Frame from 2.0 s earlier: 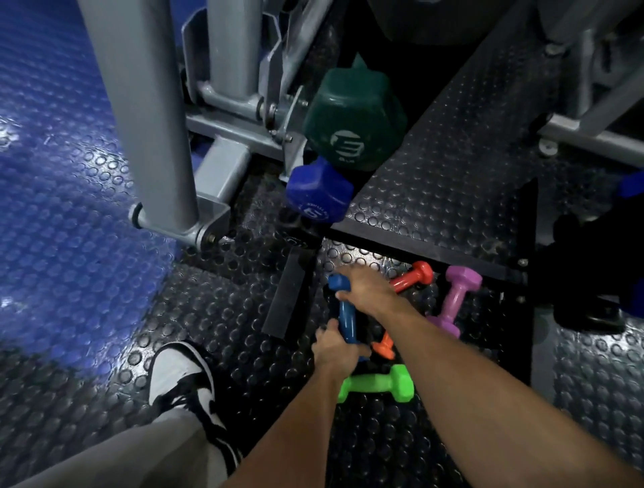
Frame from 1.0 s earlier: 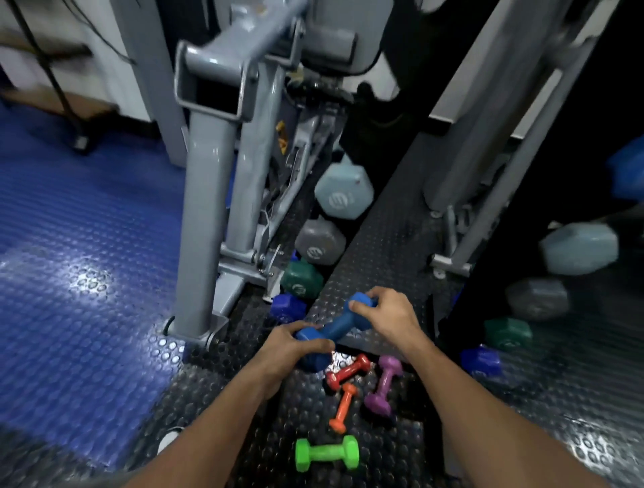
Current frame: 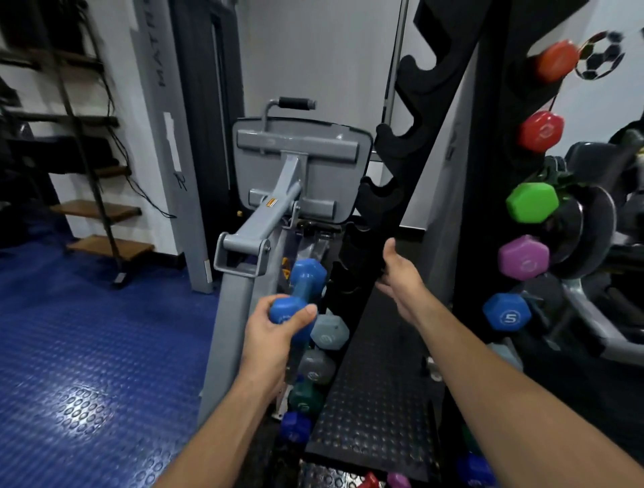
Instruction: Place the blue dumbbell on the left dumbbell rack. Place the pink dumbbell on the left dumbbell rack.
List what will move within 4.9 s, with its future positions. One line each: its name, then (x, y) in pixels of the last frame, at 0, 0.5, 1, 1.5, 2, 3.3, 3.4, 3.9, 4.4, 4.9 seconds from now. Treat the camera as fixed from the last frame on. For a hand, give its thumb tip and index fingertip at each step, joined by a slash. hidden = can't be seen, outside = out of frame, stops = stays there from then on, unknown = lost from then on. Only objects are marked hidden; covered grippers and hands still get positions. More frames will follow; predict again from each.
blue dumbbell: (300, 296) (329, 256) (342, 275) (346, 282) stops
pink dumbbell: (399, 481) (399, 481) (399, 481) (399, 481) (399, 481) outside outside outside (389, 471) (383, 415)
left hand: (314, 310)/(295, 302) (351, 268)/(326, 260) (361, 295)/(329, 245) (363, 301)/(338, 260) (341, 338)/(311, 318) outside outside outside outside/(383, 474) (387, 450)/(379, 420)
right hand: (387, 239)/(374, 248) (390, 247)/(372, 251) (387, 248)/(375, 251) (384, 252)/(379, 255) (386, 321)/(392, 308) outside/(402, 476) outside/(401, 476) outside/(409, 486) (396, 453)/(406, 452) (393, 388)/(405, 391)

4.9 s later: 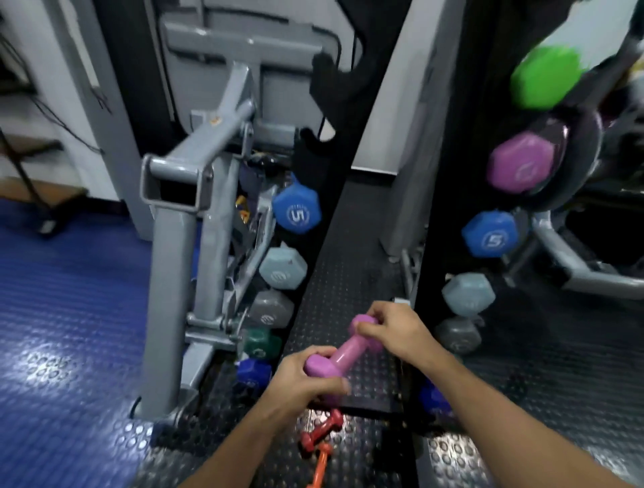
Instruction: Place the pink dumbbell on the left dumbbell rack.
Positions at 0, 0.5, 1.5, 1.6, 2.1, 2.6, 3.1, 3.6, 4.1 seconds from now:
pink dumbbell: (345, 356) (268, 236) (294, 82) (301, 92) (312, 112) (313, 116) (313, 122) (312, 129) (307, 140)
left hand: (348, 393)/(340, 361) (289, 288)/(262, 264) (329, 116)/(291, 109) (332, 121)/(296, 111) (343, 147)/(302, 97) (346, 147)/(322, 114) (345, 147)/(322, 103) (346, 145)/(315, 100) (281, 234)/(255, 219)
right hand: (357, 327)/(370, 329) (360, 131)/(355, 154) (367, 128)/(341, 140) (367, 130)/(340, 138) (367, 130)/(346, 140) (368, 111)/(347, 134) (365, 111)/(351, 131) (369, 121)/(352, 137) (369, 240)/(363, 243)

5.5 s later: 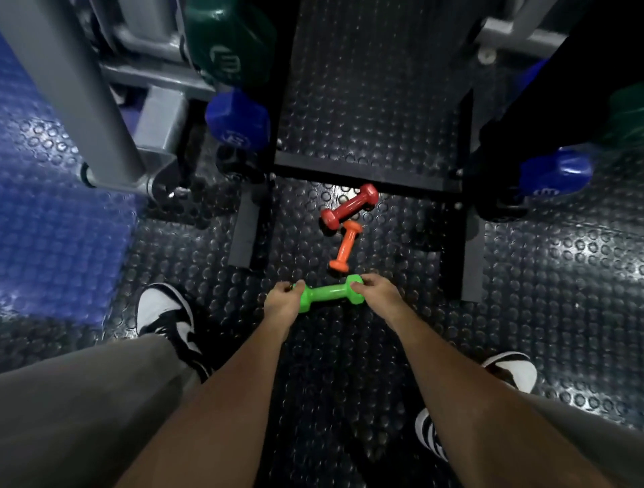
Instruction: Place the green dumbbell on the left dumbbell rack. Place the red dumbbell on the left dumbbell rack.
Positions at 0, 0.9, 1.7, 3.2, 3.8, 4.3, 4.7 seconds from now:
bright green dumbbell: (329, 293) (357, 269) hidden hidden hidden hidden hidden
left hand: (302, 279)/(293, 284) (351, 307)/(346, 272) unknown
right hand: (351, 283)/(357, 279) (380, 251)/(379, 244) unknown

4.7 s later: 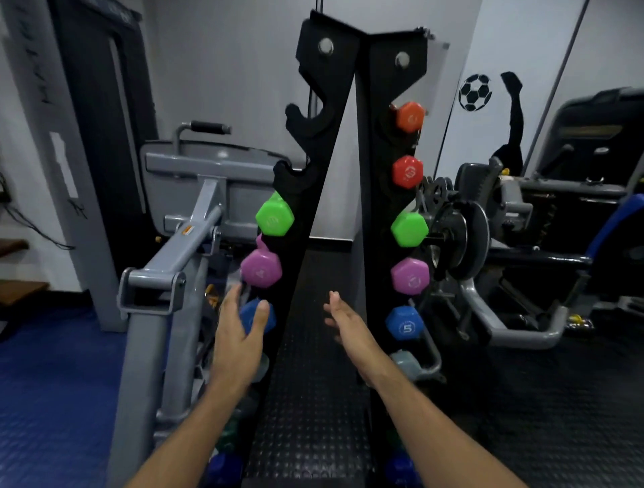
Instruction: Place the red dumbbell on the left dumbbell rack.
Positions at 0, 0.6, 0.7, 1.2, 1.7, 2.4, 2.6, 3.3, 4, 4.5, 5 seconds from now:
red dumbbell: outside outside outside outside outside outside outside (310, 409) (262, 246) (258, 132) (293, 153)
left hand: (264, 301)/(241, 281) (263, 480)/(245, 472) outside outside outside outside outside (304, 437)/(301, 412) (272, 270)/(253, 254) (280, 150)/(258, 135) (310, 167)/(293, 148)
right hand: (328, 290)/(327, 292) (329, 453)/(327, 462) (327, 475)/(326, 484) outside (314, 486)/outside outside (313, 484)/(318, 487) (328, 386)/(326, 390) (331, 204)/(319, 219) (327, 180)/(310, 196) (327, 171)/(311, 195)

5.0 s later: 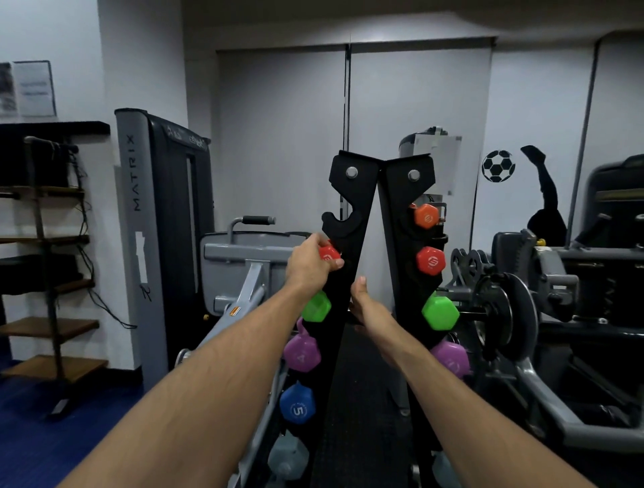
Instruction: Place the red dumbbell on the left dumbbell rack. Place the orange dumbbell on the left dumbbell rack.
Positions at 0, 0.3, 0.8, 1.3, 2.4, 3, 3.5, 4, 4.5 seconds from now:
left hand: (344, 264)/(329, 249) (343, 264)/(330, 252) (343, 265)/(328, 252) (328, 294)/(298, 275) outside outside outside outside outside
right hand: (357, 270)/(346, 285) (358, 277)/(348, 287) (355, 279)/(347, 288) (359, 313)/(352, 315) outside outside outside outside outside

